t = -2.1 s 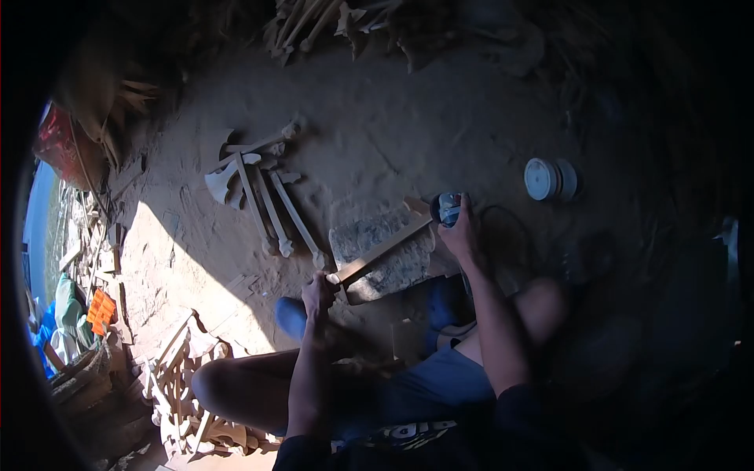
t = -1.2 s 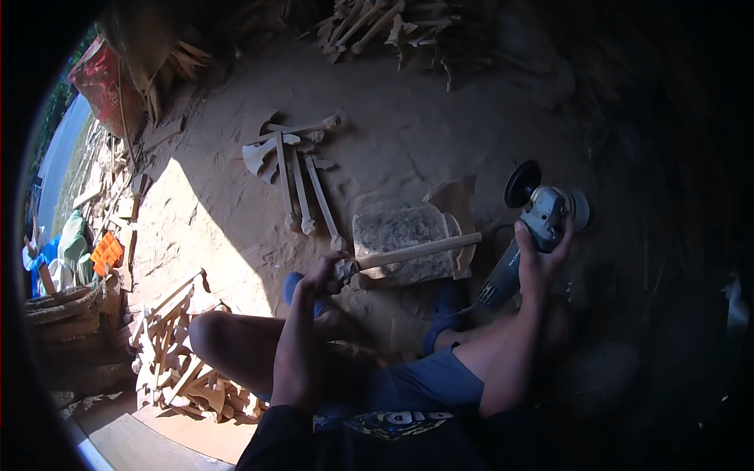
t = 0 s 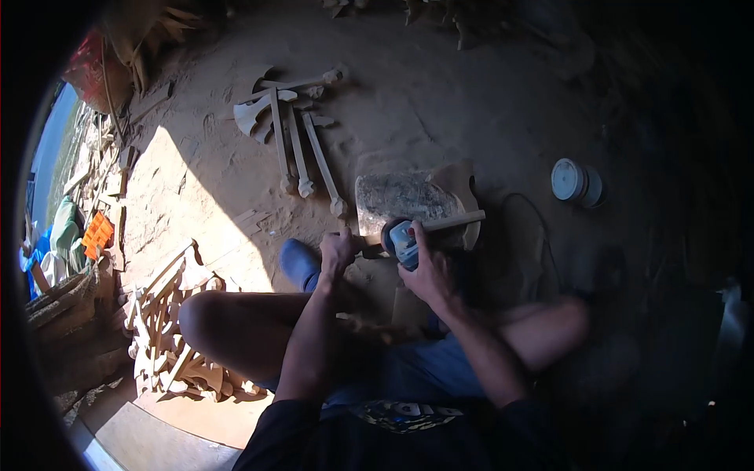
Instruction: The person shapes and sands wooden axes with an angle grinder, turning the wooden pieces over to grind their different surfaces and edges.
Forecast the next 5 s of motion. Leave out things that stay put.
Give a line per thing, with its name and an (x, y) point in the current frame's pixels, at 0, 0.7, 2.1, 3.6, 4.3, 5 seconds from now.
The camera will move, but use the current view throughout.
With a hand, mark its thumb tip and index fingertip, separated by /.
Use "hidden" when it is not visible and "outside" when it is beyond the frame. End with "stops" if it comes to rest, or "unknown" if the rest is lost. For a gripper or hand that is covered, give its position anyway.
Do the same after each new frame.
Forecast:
angle grinder: (409, 251) (496, 229) (511, 237) (438, 230) (539, 261) (461, 275)
wooden axe: (429, 227) (422, 227) (390, 222) (387, 229) (323, 172) (326, 159)
left hand: (348, 228)/(351, 242) (346, 229)/(351, 243) (410, 255)/(403, 256) (404, 262)/(394, 253) (305, 169)/(309, 149) (333, 132)/(343, 149)
right hand: (402, 265)/(418, 220) (484, 233)/(515, 207) (490, 236)/(529, 196) (419, 238)/(446, 186) (529, 250)/(568, 220) (441, 283)/(467, 230)

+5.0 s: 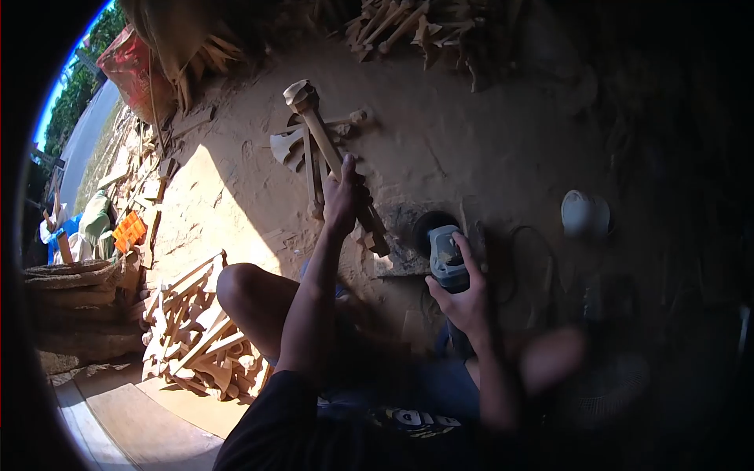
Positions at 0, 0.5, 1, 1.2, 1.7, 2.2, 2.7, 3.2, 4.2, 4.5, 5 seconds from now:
angle grinder: (450, 274) (426, 275) (424, 271) (423, 262) (450, 273) (451, 270) (453, 270) (452, 270) (454, 270) (457, 271) (510, 269)
wooden axe: (344, 179) (353, 189) (361, 183) (363, 181) (349, 185) (348, 188) (348, 189) (351, 188) (352, 188) (356, 186) (417, 222)
left hand: (350, 157)/(359, 172) (351, 159)/(356, 180) (364, 157)/(368, 175) (368, 158)/(371, 178) (347, 160)/(356, 179) (346, 167)/(351, 184) (344, 168)/(351, 184) (347, 168)/(355, 182) (348, 167)/(358, 182) (353, 165)/(361, 180) (437, 227)/(426, 213)
right hand: (432, 281)/(455, 236) (411, 283)/(425, 236) (410, 277)/(424, 229) (407, 270)/(422, 223) (433, 277)/(455, 233) (431, 272)/(454, 229) (436, 269)/(462, 227) (433, 272)/(457, 230) (435, 273)/(459, 233) (439, 272)/(464, 234) (504, 257)/(537, 230)

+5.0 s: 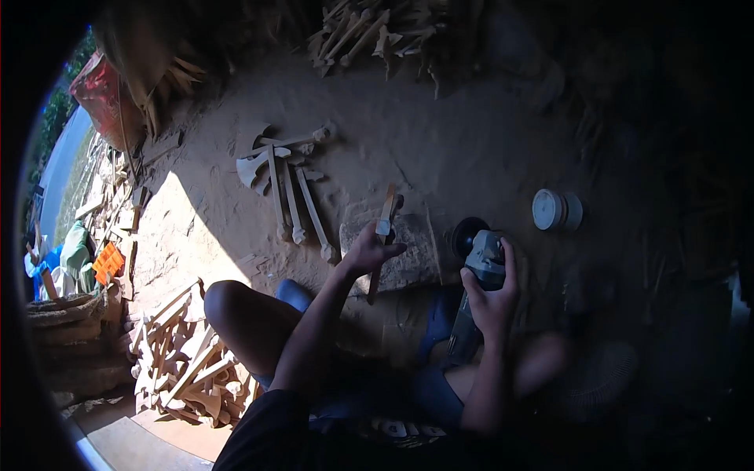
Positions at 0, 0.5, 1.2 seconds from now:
angle grinder: (476, 283) (451, 290) (406, 286)
wooden axe: (382, 241) (340, 211) (333, 227)
left hand: (402, 245)/(391, 231) (322, 221)/(321, 207) (324, 228)/(322, 225)
right hand: (468, 271)/(500, 241) (456, 272)/(470, 241) (391, 269)/(411, 228)

